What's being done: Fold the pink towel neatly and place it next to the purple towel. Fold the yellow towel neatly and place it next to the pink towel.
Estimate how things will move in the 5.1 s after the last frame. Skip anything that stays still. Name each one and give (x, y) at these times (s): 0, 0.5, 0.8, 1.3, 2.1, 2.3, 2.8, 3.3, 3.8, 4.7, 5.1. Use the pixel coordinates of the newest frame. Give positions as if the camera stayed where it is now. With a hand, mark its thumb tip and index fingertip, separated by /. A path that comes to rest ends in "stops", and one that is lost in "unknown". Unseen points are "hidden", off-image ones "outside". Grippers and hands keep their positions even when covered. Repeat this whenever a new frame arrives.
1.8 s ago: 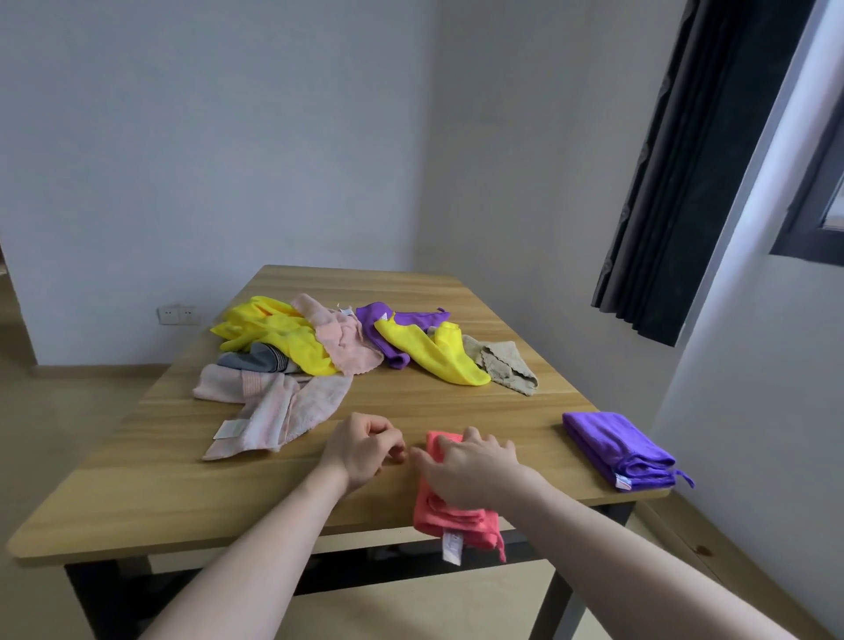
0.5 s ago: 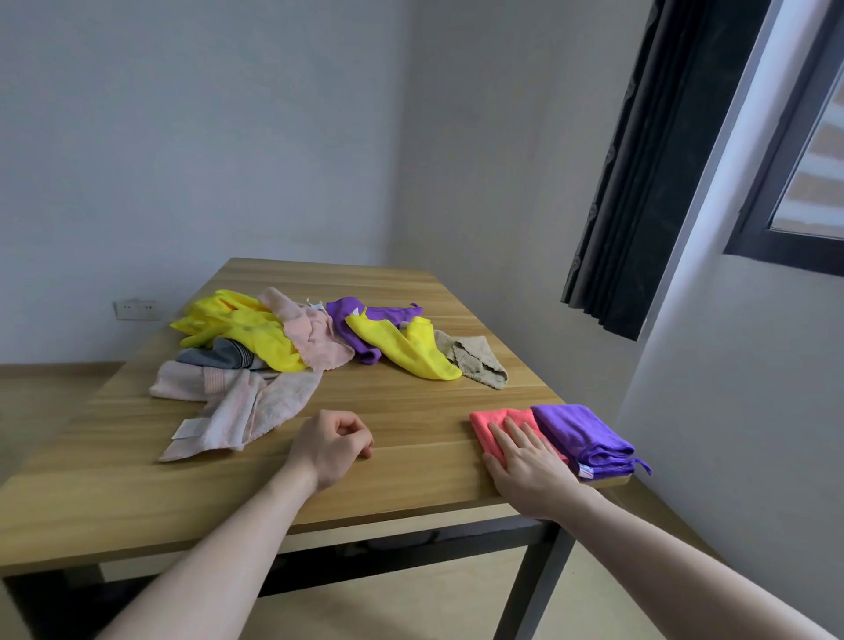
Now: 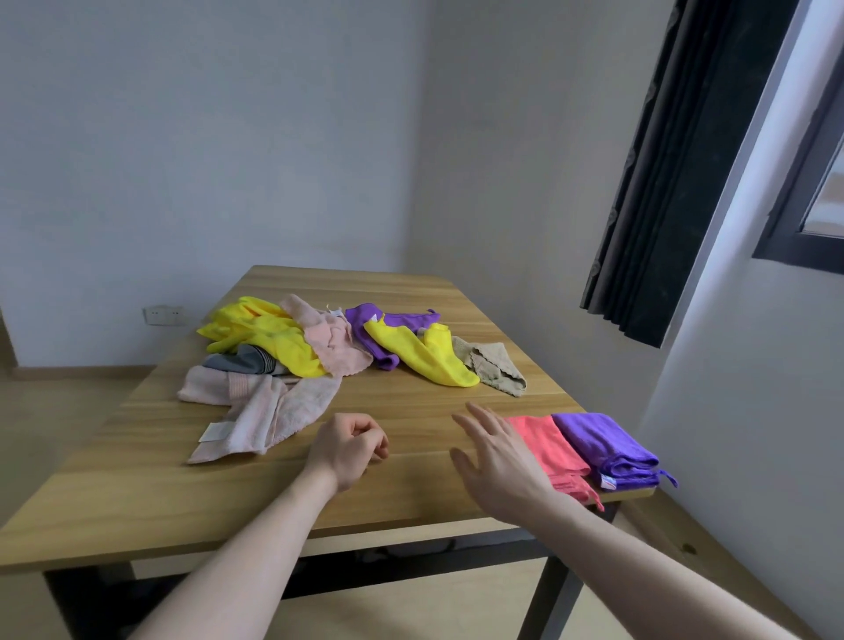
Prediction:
yellow towel: (423, 352) (423, 352) (423, 352) (423, 352) (434, 352) (431, 349) (432, 351) (396, 412) (403, 402) (414, 380) (432, 363)
left hand: (376, 438)/(386, 451) (366, 428)/(380, 442) (358, 428)/(360, 424) (281, 425)/(290, 402) (415, 380)/(433, 376) (428, 384)/(446, 386) (418, 369)/(430, 375) (325, 397)/(350, 427) (412, 444)/(410, 436) (359, 366)/(375, 358) (329, 301)/(325, 304)
right hand: (451, 446)/(451, 407) (412, 456)/(411, 434) (410, 455)/(409, 434) (412, 457)/(410, 434) (410, 456)/(408, 435) (410, 457)/(408, 438) (412, 457)/(416, 430) (437, 455)/(450, 406) (439, 435)/(439, 437) (483, 328)/(474, 320) (557, 230)/(550, 231)

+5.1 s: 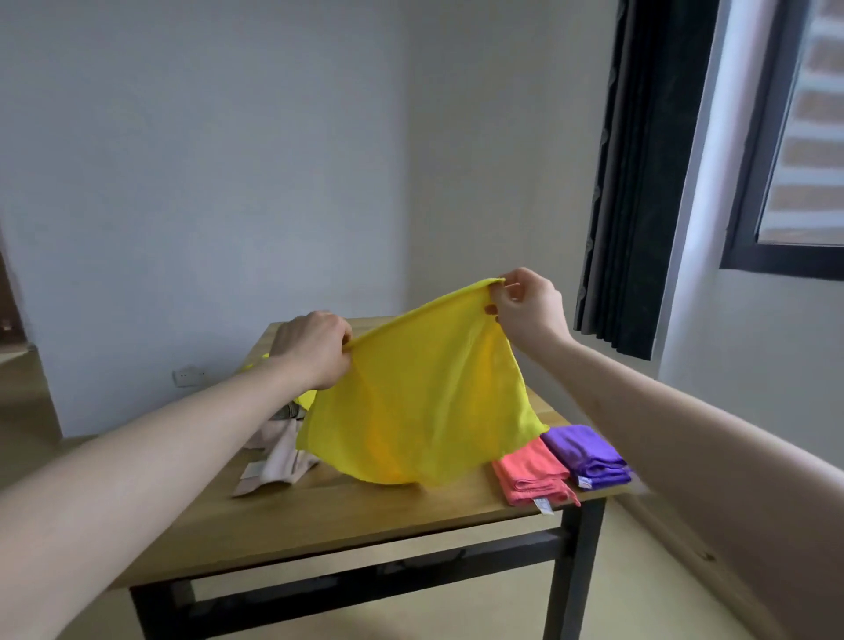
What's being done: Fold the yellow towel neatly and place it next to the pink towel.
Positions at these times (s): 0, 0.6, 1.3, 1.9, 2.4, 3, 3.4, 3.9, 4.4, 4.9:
yellow towel: (422, 393) (447, 427) (424, 426) (448, 403) (428, 400) (419, 345) (406, 318) (402, 503) (407, 510) (406, 491)
left hand: (336, 354)/(334, 357) (452, 326)/(435, 316) (453, 266)/(442, 282) (410, 231)/(403, 247) (349, 245)/(346, 257) (334, 234)/(339, 240) (331, 230)/(330, 235) (307, 514)/(293, 529) (315, 501)/(305, 522) (324, 436)/(312, 448)
right hand: (499, 284)/(493, 286) (441, 268)/(449, 275) (433, 351)/(436, 358) (495, 384)/(508, 384) (513, 332)/(532, 329) (516, 258)/(509, 254) (493, 252)/(492, 263) (495, 479)/(526, 493) (500, 504)/(510, 515) (474, 443)/(469, 439)

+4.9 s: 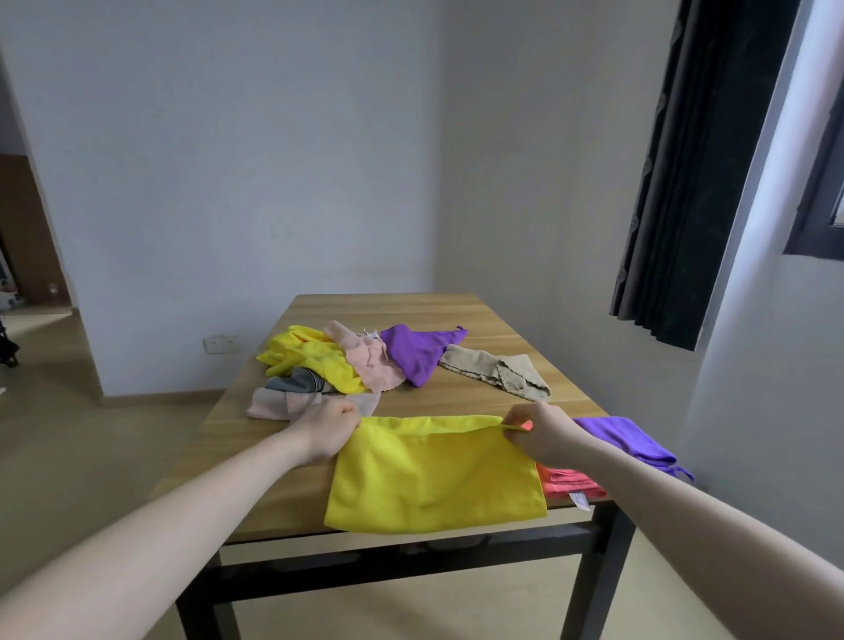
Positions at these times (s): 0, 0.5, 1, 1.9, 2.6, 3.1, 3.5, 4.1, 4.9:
yellow towel: (435, 475) (430, 455) (431, 455) (431, 457) (431, 455) (435, 452) (435, 453) (432, 449) (433, 461)
left hand: (351, 413)/(339, 424) (352, 393)/(354, 404) (359, 408)/(356, 411) (368, 420)/(361, 429) (368, 413)/(360, 416) (382, 427)/(384, 427) (376, 442)/(382, 426) (358, 413)/(362, 407) (357, 462)/(349, 467)
right hand: (507, 429)/(502, 424) (494, 403)/(491, 399) (487, 408)/(499, 409) (495, 416)/(482, 417) (504, 417)/(483, 407) (503, 412)/(491, 403) (497, 406)/(503, 391) (502, 409)/(499, 403) (521, 472)/(512, 471)

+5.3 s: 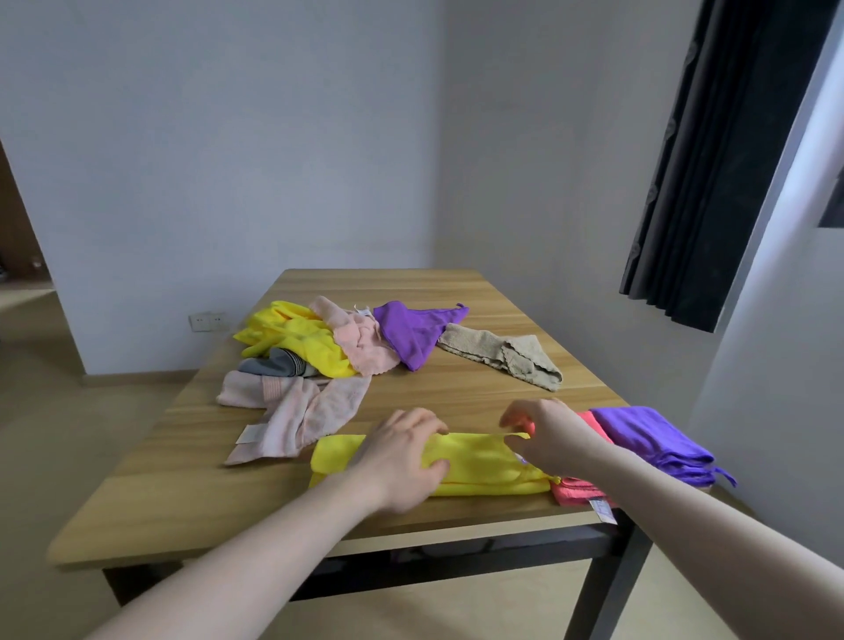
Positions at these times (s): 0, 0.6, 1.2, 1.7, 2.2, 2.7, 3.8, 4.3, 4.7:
yellow towel: (435, 465) (440, 461) (469, 457) (434, 478) (413, 490) (431, 477) (450, 459) (501, 452) (507, 453)
left hand: (446, 458)/(448, 431) (440, 453)/(434, 422) (406, 442)/(408, 456) (376, 444)/(398, 455) (373, 433)/(391, 451) (386, 458)/(391, 454) (441, 465)/(447, 436) (511, 467)/(504, 428) (521, 468)/(506, 436)
right hand: (508, 432)/(500, 423) (510, 441)/(508, 430) (529, 394)/(523, 378) (429, 434)/(434, 415) (389, 474)/(395, 453) (499, 424)/(477, 405) (538, 452)/(536, 419) (547, 443)/(537, 417) (559, 433)/(544, 416)

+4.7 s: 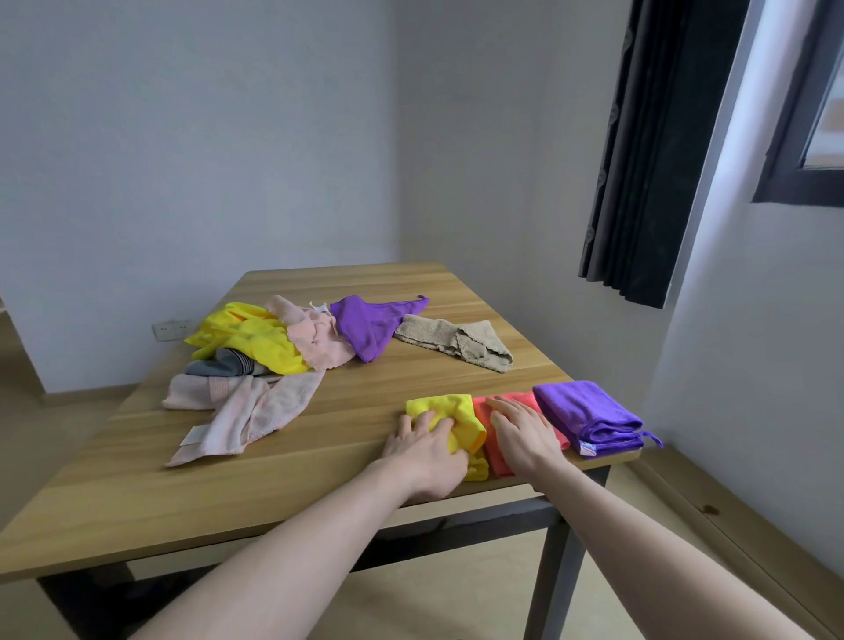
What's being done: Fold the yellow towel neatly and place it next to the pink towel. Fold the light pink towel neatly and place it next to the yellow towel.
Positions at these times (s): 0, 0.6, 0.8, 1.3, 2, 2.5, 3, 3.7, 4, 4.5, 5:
light pink towel: (313, 334) (313, 334) (313, 334) (313, 334) (313, 334) (313, 334) (310, 331) (318, 314) (314, 287) (270, 272) (325, 360)
left hand: (460, 446)/(449, 417) (475, 435)/(468, 407) (456, 431)/(456, 402) (299, 423)/(300, 394) (243, 425)/(251, 426) (249, 428)/(251, 430) (317, 378)/(321, 373) (316, 312)/(329, 308) (281, 215)/(292, 207) (221, 63)/(251, 65) outside
right hand: (497, 410)/(486, 396) (494, 416)/(482, 397) (493, 419)/(481, 398) (495, 417)/(482, 397) (485, 385)/(475, 374) (353, 441)/(344, 416) (348, 439)/(343, 424) (347, 437)/(343, 424) (355, 423)/(352, 388) (374, 293)/(384, 258) (348, 245)/(342, 219)

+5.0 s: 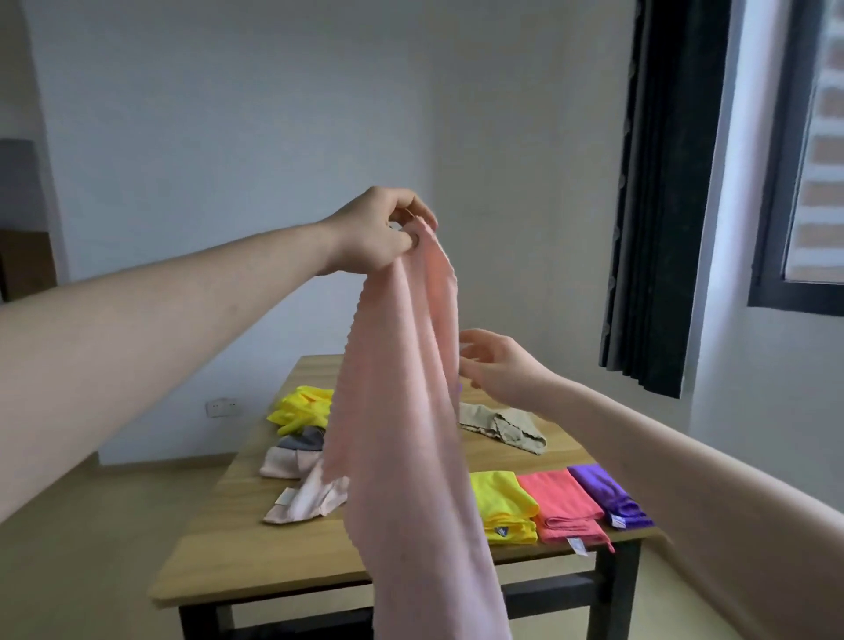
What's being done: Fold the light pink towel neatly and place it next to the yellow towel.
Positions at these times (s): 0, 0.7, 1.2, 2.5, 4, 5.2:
light pink towel: (406, 435) (432, 448) (430, 446) (365, 401) (375, 512) (373, 527)
left hand: (413, 226)/(433, 225) (397, 244)/(401, 257) (338, 272)/(335, 282) (274, 345)/(282, 336) (276, 465)/(261, 479) (294, 494)/(288, 501)
right hand: (449, 360)/(442, 342) (459, 387)/(458, 390) (502, 390)/(513, 394) (472, 341)/(468, 345) (456, 442)/(455, 446) (449, 467)/(453, 466)

